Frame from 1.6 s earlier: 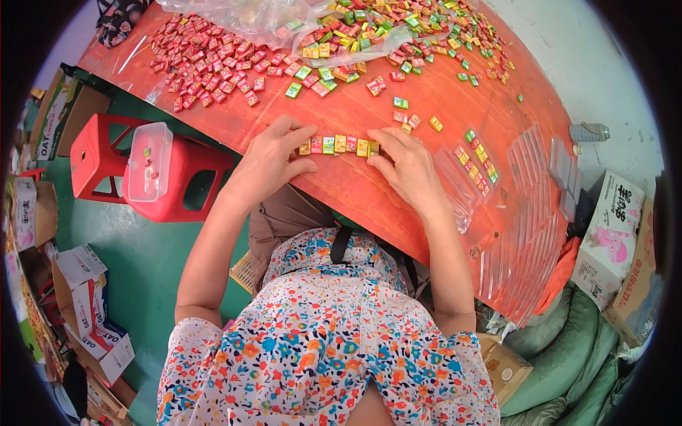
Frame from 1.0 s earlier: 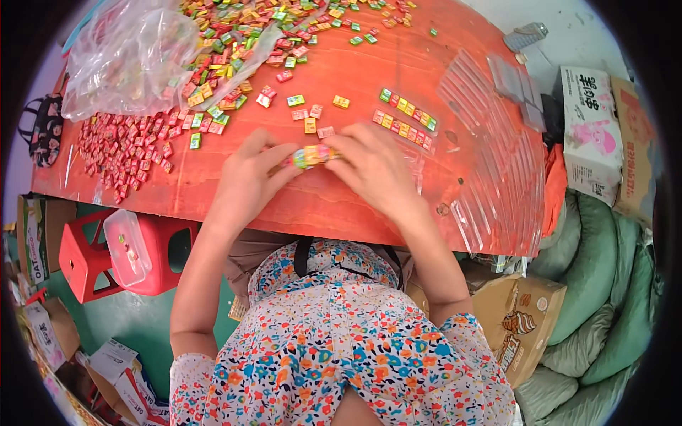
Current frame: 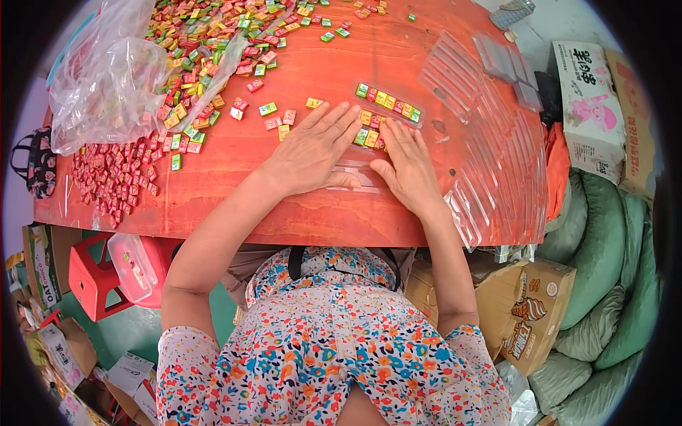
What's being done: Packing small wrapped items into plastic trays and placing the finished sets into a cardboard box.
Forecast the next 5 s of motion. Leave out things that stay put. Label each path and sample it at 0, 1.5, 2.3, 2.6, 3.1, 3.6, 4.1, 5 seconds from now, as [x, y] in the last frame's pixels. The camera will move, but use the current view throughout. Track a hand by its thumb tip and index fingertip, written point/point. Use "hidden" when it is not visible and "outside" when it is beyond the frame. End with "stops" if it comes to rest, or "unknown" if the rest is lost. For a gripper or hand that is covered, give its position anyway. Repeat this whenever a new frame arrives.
row of wrapped candies: hidden hidden [255, 164] [254, 166] [259, 166] [269, 161] [279, 160] [246, 174]
left hand: [354, 182]/[359, 117] [260, 168]/[245, 136] [254, 179]/[238, 152] [253, 183]/[237, 150] [260, 180]/[244, 159] [268, 175]/[256, 158] [275, 130]/[281, 107] [232, 195]/[219, 185]
right hand: [372, 162]/[387, 125] [268, 122]/[256, 100] [271, 161]/[253, 141] [272, 166]/[261, 143] [279, 149]/[272, 131] [281, 158]/[269, 141] [299, 158]/[295, 141] [280, 93]/[265, 79]

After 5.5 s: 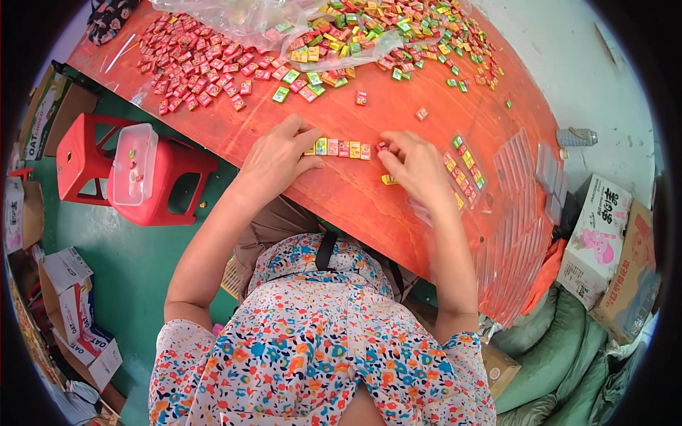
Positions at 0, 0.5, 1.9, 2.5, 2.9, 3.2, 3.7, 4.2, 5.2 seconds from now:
row of wrapped candies: [339, 148] [343, 148] [423, 204] [427, 204] [437, 185] [457, 182] [461, 174] [458, 151] [425, 356]
clear plastic tray: [428, 209] [428, 209] [428, 209] [437, 213] [445, 193] [465, 190] [467, 181] [463, 159] [431, 359]
clear tray of red and yellow candies: [459, 178] [459, 178] [459, 178] [459, 178] [459, 178] [464, 188] [467, 179] [461, 159] [430, 357]
clear tray of mixed candies: [469, 162] [469, 162] [469, 162] [469, 162] [469, 162] [469, 162] [469, 164] [457, 152] [428, 356]
left hand: [319, 163]/[317, 132] [322, 156]/[324, 133] [399, 235]/[416, 189] [412, 178]/[412, 164] [418, 162]/[414, 142] [443, 158]/[436, 139] [451, 152]/[441, 134] [451, 131]/[439, 130] [463, 322]/[484, 323]
right hand: [385, 150]/[385, 136] [360, 158]/[360, 139] [414, 235]/[441, 209] [444, 222]/[452, 214] [451, 203]/[459, 199] [469, 198]/[475, 195] [474, 190]/[476, 189] [466, 169]/[464, 171] [425, 367]/[421, 364]

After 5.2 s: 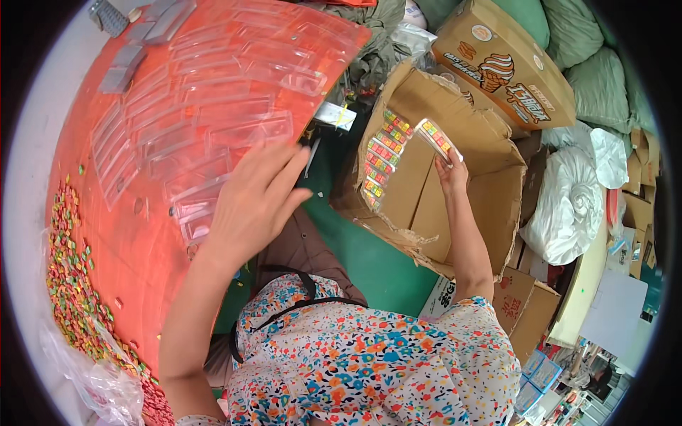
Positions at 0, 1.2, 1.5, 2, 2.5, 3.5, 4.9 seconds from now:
row of wrapped candies: [437, 140] [435, 151] [417, 201] [392, 230] [388, 234] hidden hidden
clear plastic tray: [436, 142] [434, 153] [416, 203] [392, 232] [388, 235] hidden hidden
clear tray of red and yellow candies: [434, 143] [433, 153] [415, 204] [392, 233] hidden hidden hidden
clear tray of mixed candies: [433, 144] [432, 154] [415, 205] [392, 234] hidden hidden hidden
clear plastic tray: hidden hidden hidden hidden hidden [205, 173] [143, 245]
left hand: [302, 193]/[303, 149] [373, 163]/[398, 116] [350, 280]/[351, 252] [340, 287]/[335, 262] [340, 286]/[335, 261] [221, 313]/[206, 301] [212, 238]/[168, 226]
right hand: [450, 147]/[446, 148] [445, 160]/[443, 161] [432, 200]/[427, 201] [404, 227]/[402, 228] [394, 234]/[395, 235] [285, 182]/[263, 153] [155, 217]/[150, 205]

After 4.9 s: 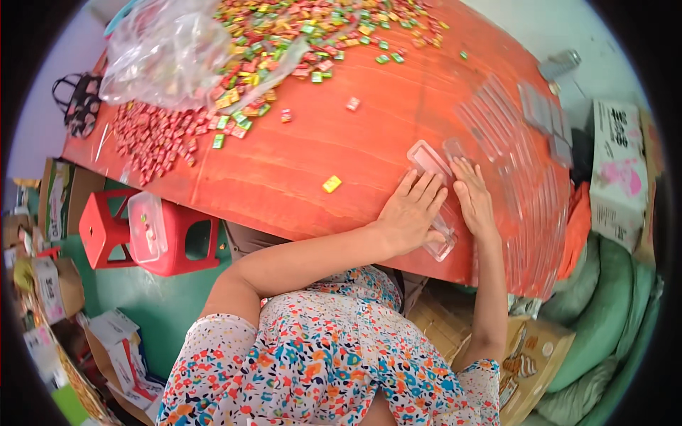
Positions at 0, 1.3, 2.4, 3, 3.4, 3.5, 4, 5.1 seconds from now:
clear plastic tray: [429, 161] [414, 141] stops
left hand: [439, 237]/[442, 188] [284, 87]/[282, 77] [268, 183]/[266, 164] [309, 187]/[308, 170] [295, 179]/[291, 161] [292, 174]/[288, 156] [295, 167]/[291, 146] [315, 184]/[308, 150]
right hand: [455, 179]/[452, 161] [331, 40]/[336, 34] [356, 169]/[348, 151] [344, 185]/[348, 170] [317, 159]/[320, 145] [316, 167]/[317, 151] [334, 171]/[330, 152] [339, 166]/[333, 155]

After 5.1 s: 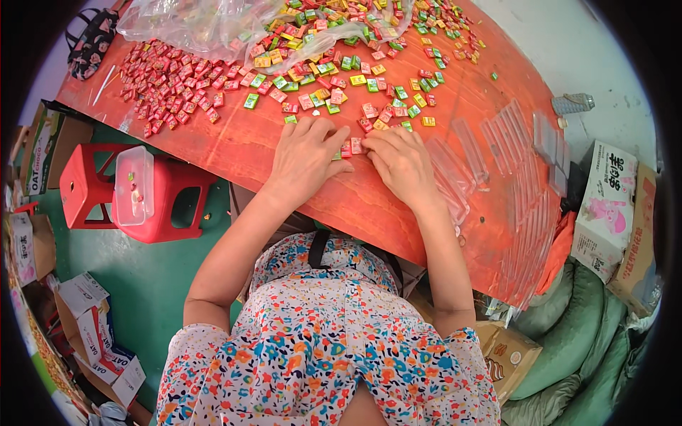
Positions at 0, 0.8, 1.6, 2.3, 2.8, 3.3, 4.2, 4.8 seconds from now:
row of wrapped candies: [347, 148] [349, 154] [353, 155] [344, 154] [335, 153] [342, 159] [463, 154] [472, 155]
left hand: [344, 165]/[345, 130] [351, 169]/[353, 140] [335, 162]/[336, 132] [291, 138]/[294, 116] [310, 165]/[314, 130] [334, 168]/[333, 151] [452, 151]/[457, 142] [455, 159]/[477, 134]
right hand: [372, 153]/[369, 141] [392, 170]/[393, 158] [390, 161]/[393, 148] [383, 127]/[383, 115] [372, 171]/[377, 145] [360, 170]/[367, 153] [463, 168]/[473, 161] [472, 170]/[487, 160]

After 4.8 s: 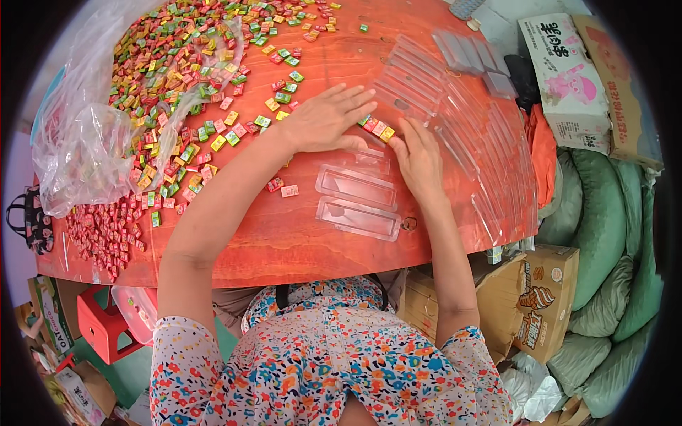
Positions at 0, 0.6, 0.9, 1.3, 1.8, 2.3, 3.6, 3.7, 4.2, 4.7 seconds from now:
yellow wrapped candy: hidden hidden hidden hidden [263, 207] [261, 238] [272, 229] [274, 233] [268, 236] [262, 240]
left hand: [361, 143]/[371, 101] [368, 167]/[368, 112] [389, 161]/[367, 107] [260, 195]/[238, 159] [231, 245]/[226, 224] [243, 246]/[230, 235] [246, 241]/[244, 215] [255, 249]/[255, 223] [263, 253]/[258, 229] [265, 248]/[256, 228]
right hand: [388, 140]/[400, 120] [373, 159]/[381, 123] [386, 141]/[383, 113] [268, 192]/[256, 156] [283, 205]/[274, 184] [264, 233]/[252, 210] [278, 241]/[268, 221] [283, 242]/[273, 220] [281, 240]/[269, 220] [296, 192]/[301, 166]

